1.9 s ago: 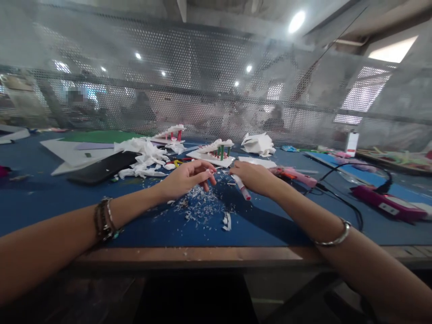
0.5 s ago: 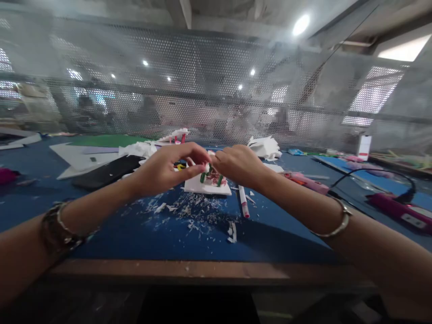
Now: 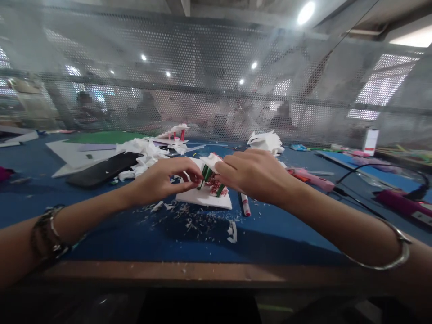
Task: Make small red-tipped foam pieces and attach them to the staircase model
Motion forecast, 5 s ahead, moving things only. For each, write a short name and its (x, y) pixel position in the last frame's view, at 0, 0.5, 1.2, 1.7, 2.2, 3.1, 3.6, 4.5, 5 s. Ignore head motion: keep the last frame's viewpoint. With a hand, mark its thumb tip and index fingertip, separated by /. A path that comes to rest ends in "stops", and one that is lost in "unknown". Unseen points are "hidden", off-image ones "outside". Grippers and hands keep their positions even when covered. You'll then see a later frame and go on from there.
white foam staircase model with green pillars: (209, 183) (209, 182) (226, 185) (224, 184) (229, 186) stops
pink hot glue gun: (311, 179) (311, 179) (301, 177) (312, 161) (306, 179) (270, 180) (270, 181) (271, 181) (322, 173)
small red-tipped foam piece: (195, 168) (187, 171) hidden hidden hidden (218, 192) (217, 191) (217, 190) hidden
left hand: (198, 182)/(202, 181) (200, 174)/(199, 173) (208, 188)/(209, 190) (212, 194)/(215, 195) (215, 193)/(217, 192) (221, 192)/(223, 193) (220, 192)/(222, 192) (221, 191)/(222, 192) (215, 185)/(215, 184)
right hand: (223, 168)/(226, 176) (285, 173)/(295, 178) (309, 182)/(324, 190) (322, 172)/(324, 170) (301, 203)/(318, 182) (282, 193)/(289, 177) (286, 188)/(292, 177) (285, 194)/(291, 177) (317, 195)/(341, 180)

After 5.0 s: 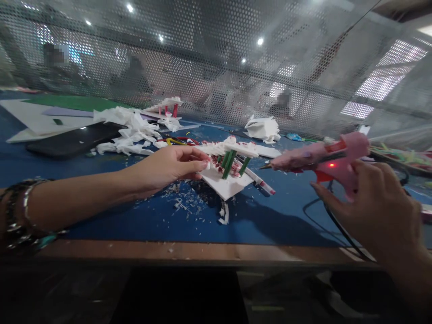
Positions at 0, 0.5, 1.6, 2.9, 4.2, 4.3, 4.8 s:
pink hot glue gun: (324, 159) (294, 167) hidden (302, 173) stops
left hand: (209, 165)/(210, 165) (221, 177)/(220, 175) (223, 182)/(229, 175) (200, 158)/(199, 152) (200, 159)/(199, 152) (200, 159)/(199, 152) (200, 160)/(199, 156)
right hand: (312, 182)/(339, 168) (298, 173)/(310, 180) (248, 181)/(249, 179) (234, 175)/(229, 175) (236, 174)/(233, 172) (235, 174)/(233, 173) (236, 175)/(235, 175)

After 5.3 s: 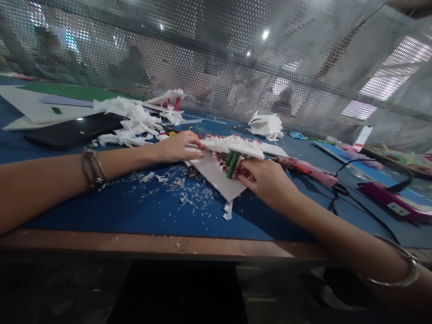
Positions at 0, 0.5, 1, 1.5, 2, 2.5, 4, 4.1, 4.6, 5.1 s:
left hand: (203, 155)/(202, 151) (203, 155)/(201, 151) (202, 156)/(202, 151) (203, 156)/(202, 152) (204, 156)/(203, 152) (201, 156)/(201, 152) (213, 181)/(223, 171) (214, 178)/(223, 168) (210, 180)/(222, 168) (210, 157)/(212, 152)
right hand: (240, 173)/(239, 175) (239, 172)/(238, 171) (241, 171)/(238, 170) (239, 172)/(237, 172) (241, 173)/(236, 173) (240, 172)/(238, 174) (240, 175)/(237, 183) (241, 173)/(238, 180) (239, 175)/(236, 180) (251, 168)/(261, 182)

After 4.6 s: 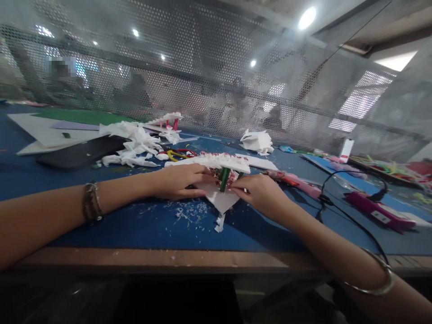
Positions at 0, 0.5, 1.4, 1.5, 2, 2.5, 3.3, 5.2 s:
white foam staircase model with green pillars: (221, 176) (223, 177) (216, 160) (215, 155) (212, 151) (207, 133) (212, 148) (212, 139)
left hand: (205, 194)/(216, 183) (204, 173)/(206, 168) (194, 154)/(187, 133) (191, 147)/(183, 130) (188, 136)/(193, 140) (179, 131)/(183, 136) (197, 152)/(192, 157) (194, 147)/(192, 151)
right hand: (232, 189)/(229, 194) (242, 182)/(252, 194) (241, 150)/(240, 159) (242, 143)/(240, 151) (242, 140)/(240, 149) (244, 142)/(243, 143) (244, 137)/(248, 132) (230, 155)/(229, 149)

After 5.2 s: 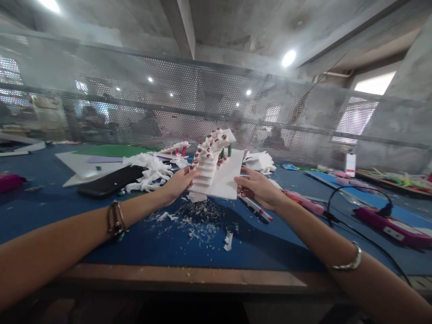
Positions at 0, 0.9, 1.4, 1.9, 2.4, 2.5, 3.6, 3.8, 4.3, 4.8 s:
white tissue sheet: (197, 196) (199, 195) (199, 192) (223, 188) (223, 192) (225, 187) (215, 186) (210, 195) (231, 175) (219, 161)
left hand: (201, 172)/(200, 176) (201, 191)/(198, 193) (208, 176)/(204, 186) (221, 196)/(220, 190) (221, 201)/(220, 201) (216, 193)/(217, 195) (141, 173)/(138, 160) (167, 146)/(168, 142) (225, 189)/(226, 189) (193, 156)/(193, 160)
right hand: (233, 178)/(232, 172) (241, 177)/(238, 179) (221, 191)/(220, 189) (225, 182)/(225, 192) (228, 177)/(228, 183) (231, 172)/(231, 179) (234, 173)/(236, 179) (229, 177)/(231, 181) (245, 164)/(247, 168) (245, 164)/(248, 168)

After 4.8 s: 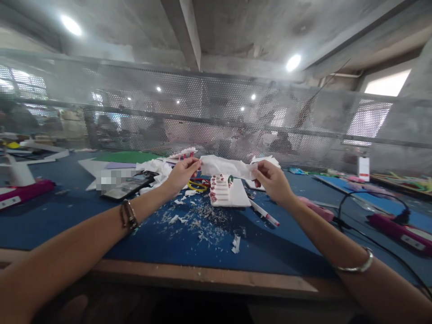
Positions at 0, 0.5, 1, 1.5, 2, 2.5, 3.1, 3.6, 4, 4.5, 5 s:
white tissue sheet: (225, 167) (216, 182) (222, 199) (224, 189) (223, 191) (225, 194) (226, 190) (223, 192) (225, 190) (226, 187) (221, 184)
left hand: (201, 162)/(201, 166) (200, 162)/(198, 170) (222, 193)/(223, 194) (223, 198)/(219, 184) (221, 183)/(223, 192) (228, 192)/(224, 214) (231, 202)/(224, 209) (228, 195)/(222, 207) (227, 198)/(231, 194) (228, 196)/(231, 190) (225, 188)/(225, 187)
right hand: (251, 170)/(254, 173) (238, 194)/(236, 190) (225, 204)/(219, 185) (232, 197)/(222, 196) (230, 201)/(222, 197) (226, 200)/(230, 205) (230, 195)/(236, 199) (229, 196)/(230, 197) (232, 196)/(226, 197) (233, 199)/(224, 199) (227, 198)/(225, 199)

